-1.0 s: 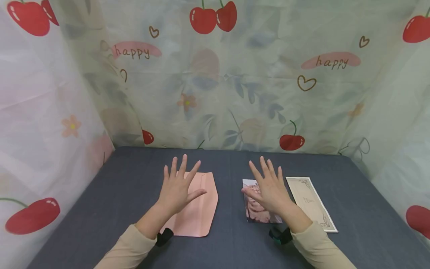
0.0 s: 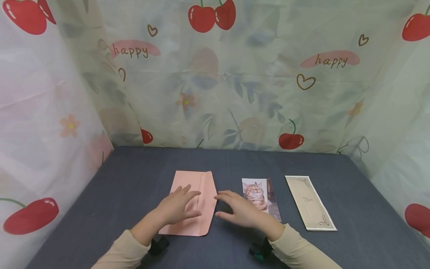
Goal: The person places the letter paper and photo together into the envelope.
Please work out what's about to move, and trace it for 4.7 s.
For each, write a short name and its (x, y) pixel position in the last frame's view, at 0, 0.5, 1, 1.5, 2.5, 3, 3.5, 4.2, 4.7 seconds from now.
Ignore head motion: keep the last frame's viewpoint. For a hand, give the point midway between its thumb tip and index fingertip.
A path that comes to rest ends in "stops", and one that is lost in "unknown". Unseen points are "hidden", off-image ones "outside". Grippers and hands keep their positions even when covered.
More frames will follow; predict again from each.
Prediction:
left hand: (201, 200) (201, 207) (201, 209) (202, 209) (201, 206) (199, 207) stops
right hand: (215, 203) (205, 208) (205, 211) stops

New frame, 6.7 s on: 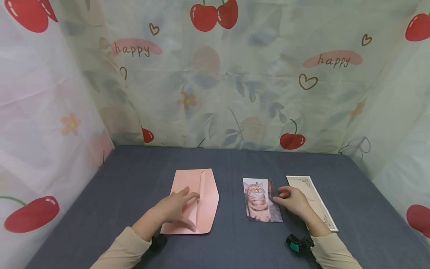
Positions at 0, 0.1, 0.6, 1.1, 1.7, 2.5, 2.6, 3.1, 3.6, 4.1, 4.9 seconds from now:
cat photo: (261, 200) (261, 200) (261, 200) (262, 199) (262, 198) (261, 195) (261, 194) (261, 191) (257, 191) (254, 192) (243, 193)
right hand: (274, 193) (274, 193) (273, 194) (273, 194) (274, 194) (274, 189) (274, 189) (273, 186) (270, 185) (266, 185) (256, 186)

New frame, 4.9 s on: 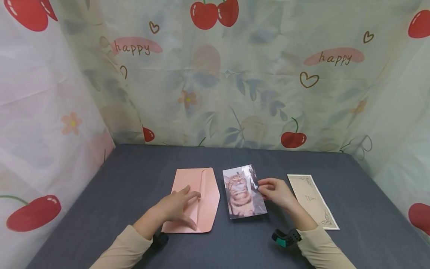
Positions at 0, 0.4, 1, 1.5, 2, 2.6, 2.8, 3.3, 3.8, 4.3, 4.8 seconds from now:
cat photo: (243, 192) (238, 193) (233, 196) (228, 196) (223, 197) (218, 197) (217, 197) (213, 197) (210, 196) stops
right hand: (257, 185) (252, 185) (246, 187) (241, 187) (237, 189) (233, 189) (231, 189) (226, 189) (223, 187) (220, 188) (217, 188)

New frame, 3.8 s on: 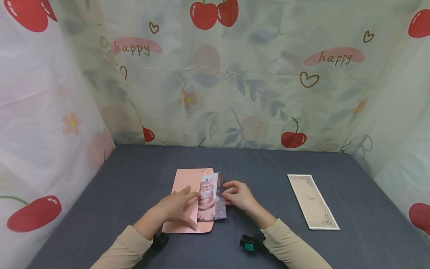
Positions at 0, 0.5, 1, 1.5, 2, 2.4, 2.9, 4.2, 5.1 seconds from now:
cat photo: (210, 197) (209, 197) (208, 196) (206, 196) (205, 197) (204, 197) stops
right hand: (223, 188) (220, 188) (217, 188) (214, 188) (211, 189) (210, 189) (209, 189) (204, 189) (203, 188)

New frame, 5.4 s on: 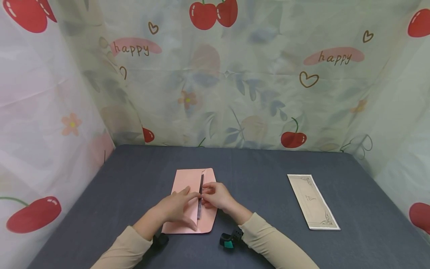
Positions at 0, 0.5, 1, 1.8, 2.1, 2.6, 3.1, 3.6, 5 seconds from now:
right hand: (202, 189) (202, 189) (206, 192) (224, 191) (238, 188) (267, 178) (293, 174) (310, 180) (313, 191)

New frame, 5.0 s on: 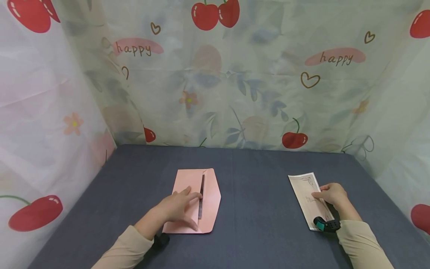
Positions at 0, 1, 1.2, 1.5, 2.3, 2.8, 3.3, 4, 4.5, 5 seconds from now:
folded cream letter paper: (312, 200) (308, 196) (307, 196) (304, 194) (298, 191) (293, 190) (285, 189) (279, 188) (274, 188) (269, 187)
right hand: (314, 191) (315, 184) (314, 183) (311, 180) (304, 177) (299, 176) (291, 174) (285, 174) (281, 174) (276, 174)

